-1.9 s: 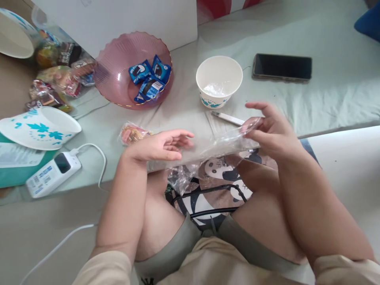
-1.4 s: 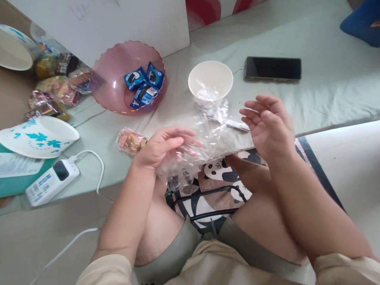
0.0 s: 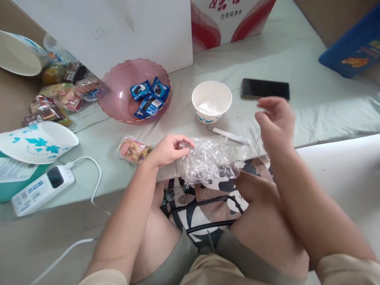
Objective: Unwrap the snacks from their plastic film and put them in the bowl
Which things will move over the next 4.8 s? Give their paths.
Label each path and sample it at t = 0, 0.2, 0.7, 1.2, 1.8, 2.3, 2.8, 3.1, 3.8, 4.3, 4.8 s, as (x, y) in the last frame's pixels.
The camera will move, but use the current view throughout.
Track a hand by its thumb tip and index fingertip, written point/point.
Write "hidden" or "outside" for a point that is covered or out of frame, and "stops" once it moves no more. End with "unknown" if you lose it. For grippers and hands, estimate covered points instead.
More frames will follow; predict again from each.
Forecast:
clear plastic film: (211, 160) (209, 164) (207, 165) (205, 162) (196, 154) (201, 135) (206, 139) (202, 138) (203, 142) (205, 159) (210, 152)
left hand: (191, 152)/(194, 148) (192, 155)/(197, 151) (190, 155)/(194, 154) (191, 154)/(193, 152) (192, 155)/(194, 144) (185, 137)/(182, 129) (197, 137)/(188, 141) (195, 133)/(188, 134) (186, 139)/(181, 136) (191, 154)/(185, 147) (212, 158)/(212, 136)
right hand: (254, 112)/(256, 102) (269, 93)/(271, 79) (272, 103)/(271, 87) (270, 102)/(278, 69) (203, 153)/(207, 155) (240, 126)/(215, 124) (216, 139)/(219, 140) (206, 147)/(209, 134) (216, 137)/(211, 135) (214, 146)/(209, 133) (210, 155)/(205, 150)

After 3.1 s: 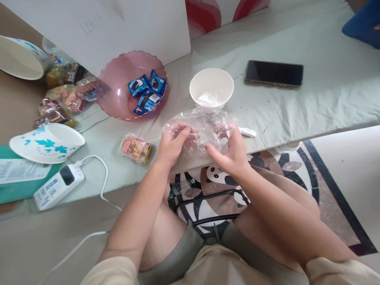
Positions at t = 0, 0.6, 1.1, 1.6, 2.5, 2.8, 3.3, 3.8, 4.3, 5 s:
clear plastic film: (202, 133) (203, 137) (206, 155) (211, 147) (237, 81) (225, 88) (211, 96) stops
white utility knife: (243, 131) (243, 131) (243, 131) (243, 131) (243, 131) (243, 131) (243, 131) (209, 139) (207, 149) (205, 149)
bundle of pink and yellow snack packets: (135, 148) (135, 148) (135, 148) (135, 148) (135, 148) (135, 148) (140, 151) (179, 138) (192, 138) (180, 139)
left hand: (194, 128)/(188, 129) (185, 135)/(180, 132) (191, 151)/(185, 143) (213, 153)/(213, 130) (161, 123)/(166, 130) (114, 128)/(122, 138) (151, 156)/(143, 142) (171, 132)/(182, 129) (183, 128)/(191, 128) (166, 126)/(181, 128)
right hand: (206, 142)/(209, 129) (217, 131)/(212, 129) (214, 141)/(210, 128) (210, 151)/(205, 146) (229, 98)/(238, 97) (205, 99)/(206, 96) (223, 127)/(225, 121) (212, 143)/(209, 138) (203, 150)/(204, 146) (205, 150)/(208, 148)

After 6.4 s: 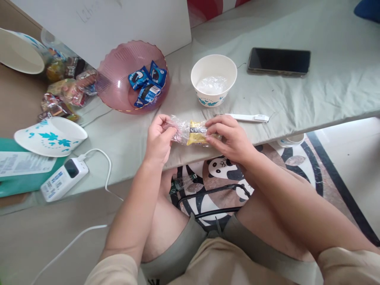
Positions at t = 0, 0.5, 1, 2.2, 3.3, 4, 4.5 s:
clear plastic film: (181, 131) (174, 132) (215, 127) (168, 120) (188, 125) (174, 117) (161, 117)
left hand: (178, 131)/(170, 124) (161, 132)/(155, 124) (177, 131)/(179, 134) (132, 92)/(126, 105) (186, 106)/(183, 113) (152, 92)/(156, 105) (116, 95)/(120, 103)
right hand: (206, 137)/(207, 137) (239, 123)/(235, 111) (227, 117)/(223, 119) (198, 137)/(185, 130) (201, 136)/(191, 128) (204, 125)/(196, 121) (206, 122)/(194, 110)

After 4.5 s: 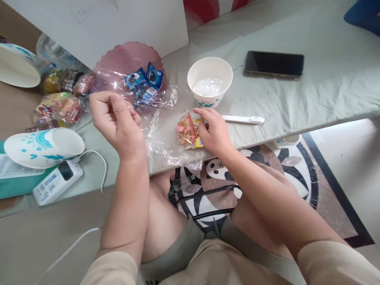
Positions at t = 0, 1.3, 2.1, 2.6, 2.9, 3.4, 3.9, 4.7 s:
bundle of pink and yellow snack packets: (190, 131) (194, 130) (198, 136) (207, 123) (234, 109) (169, 56) (120, 90) (120, 90)
clear plastic film: (157, 119) (159, 120) (152, 130) (149, 130) (153, 127) (165, 141) (163, 154) (193, 148)
left hand: (112, 97)/(116, 105) (136, 111)/(137, 126) (120, 118)/(120, 130) (114, 115)/(113, 130) (118, 119)/(115, 130) (145, 134)/(142, 143) (155, 141)/(148, 148) (158, 129)/(153, 131)
right hand: (203, 124)/(191, 112) (192, 137)/(191, 123) (188, 143)/(185, 139) (191, 132)/(196, 125) (221, 118)/(229, 113) (155, 72)/(157, 58) unknown

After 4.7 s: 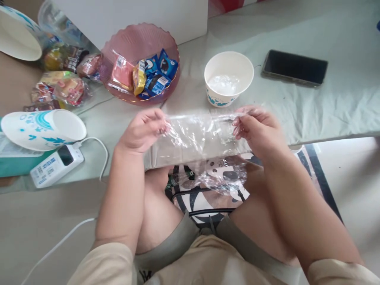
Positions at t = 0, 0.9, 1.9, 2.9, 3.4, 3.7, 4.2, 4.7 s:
clear plastic film: (203, 146) (205, 141) (201, 130) (192, 135) (208, 137) (205, 132) (203, 154) (210, 119)
left hand: (170, 123)/(163, 125) (166, 116)/(163, 120) (157, 113)/(154, 114) (144, 112)/(136, 116) (160, 115)/(161, 118) (166, 122)/(160, 110) (187, 151)/(194, 122) (199, 131)/(194, 106)
right hand: (233, 114)/(236, 115) (259, 100)/(247, 120) (255, 117)/(261, 118) (234, 142)/(238, 129) (252, 124)/(254, 127) (268, 120)/(259, 126) (218, 153)/(211, 142) (229, 126)/(230, 130)

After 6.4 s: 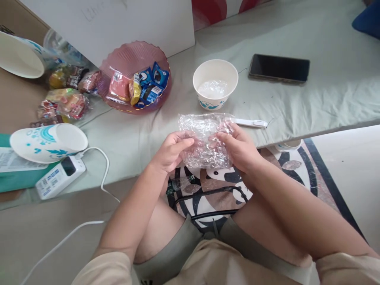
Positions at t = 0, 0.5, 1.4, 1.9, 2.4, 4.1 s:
left hand: (196, 138)/(193, 136) (179, 132)/(180, 138) (196, 138)/(188, 139) (182, 129)/(179, 134) (189, 135)/(183, 124) unknown
right hand: (212, 135)/(213, 131) (224, 131)/(218, 142) (215, 135)/(219, 129) (216, 134)/(221, 129) (210, 141)/(219, 139) (207, 137)/(207, 142)

